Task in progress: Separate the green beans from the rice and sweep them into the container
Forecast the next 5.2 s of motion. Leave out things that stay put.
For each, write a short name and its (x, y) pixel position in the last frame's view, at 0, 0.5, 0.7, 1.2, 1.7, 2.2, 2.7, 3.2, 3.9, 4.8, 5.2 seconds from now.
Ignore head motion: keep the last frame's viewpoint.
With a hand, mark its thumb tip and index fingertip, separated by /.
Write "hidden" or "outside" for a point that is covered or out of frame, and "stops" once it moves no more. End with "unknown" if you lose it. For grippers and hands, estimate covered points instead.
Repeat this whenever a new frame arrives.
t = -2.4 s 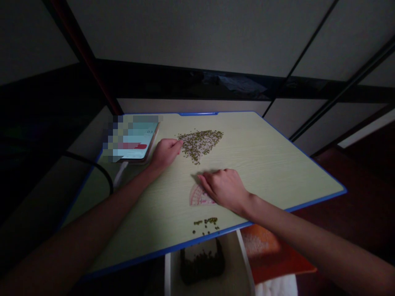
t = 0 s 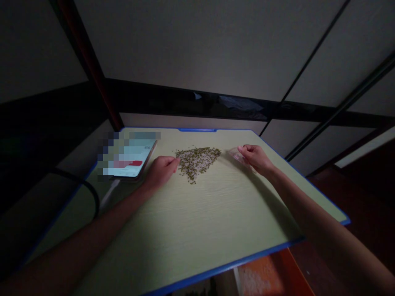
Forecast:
clear pink plastic protractor: (236, 154) (240, 147) (244, 142) (238, 145) (232, 149) (231, 148) (232, 149) (231, 149) stops
right hand: (237, 147)/(245, 157) (241, 140)/(239, 141) (243, 139)/(245, 136) (236, 147)/(235, 142) (232, 150)/(230, 147) (229, 149)/(227, 147) (230, 150)/(228, 148) (229, 151)/(227, 149) (229, 152)/(226, 149) stops

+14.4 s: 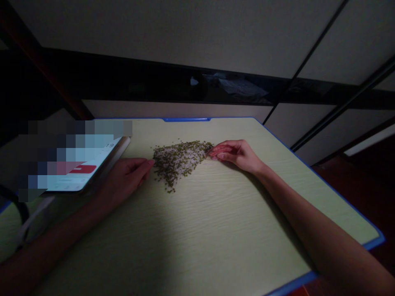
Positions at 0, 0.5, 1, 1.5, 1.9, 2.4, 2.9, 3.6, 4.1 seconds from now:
clear pink plastic protractor: (219, 153) (219, 153) (217, 155) (217, 155) (216, 156) (214, 159) (215, 156) (212, 159) (210, 163)
right hand: (216, 157)/(212, 151) (216, 158)/(211, 153) (216, 159)/(210, 154) (215, 159)/(210, 154) (213, 161)/(208, 156) (212, 164)/(206, 158) (212, 160)/(207, 155) (210, 165)/(204, 159) (208, 167)/(202, 162)

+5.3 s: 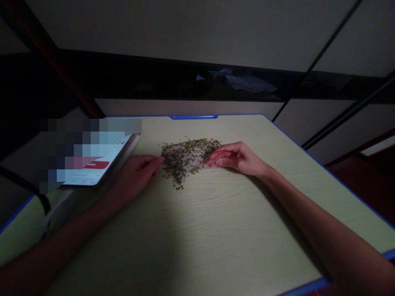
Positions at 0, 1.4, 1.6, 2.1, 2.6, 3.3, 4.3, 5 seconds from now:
clear pink plastic protractor: (217, 160) (216, 162) (215, 163) (213, 162) (210, 166) (206, 166) (206, 165) (206, 172)
right hand: (215, 166)/(208, 161) (213, 169)/(207, 163) (213, 170)/(206, 165) (211, 168)/(205, 164) (207, 172)/(201, 167) (203, 173)/(196, 169) (202, 170)/(194, 167) (205, 179)/(198, 174)

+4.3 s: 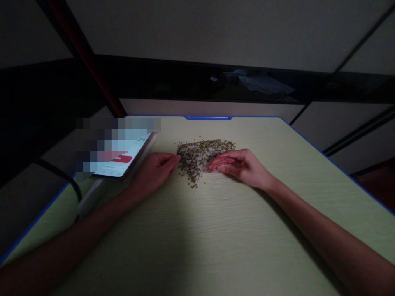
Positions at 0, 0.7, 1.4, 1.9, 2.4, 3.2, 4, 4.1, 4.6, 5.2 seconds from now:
clear pink plastic protractor: (221, 165) (222, 172) (220, 172) (218, 172) (219, 174) (217, 169) (215, 173) (217, 173) (217, 177) (216, 178)
right hand: (217, 169)/(209, 166) (220, 179)/(213, 173) (218, 178)/(212, 173) (217, 178)/(210, 173) (217, 180)/(211, 175) (215, 174)/(208, 171) (213, 179)/(206, 176) (213, 179)/(207, 175) (216, 183)/(209, 178) (215, 183)/(209, 179)

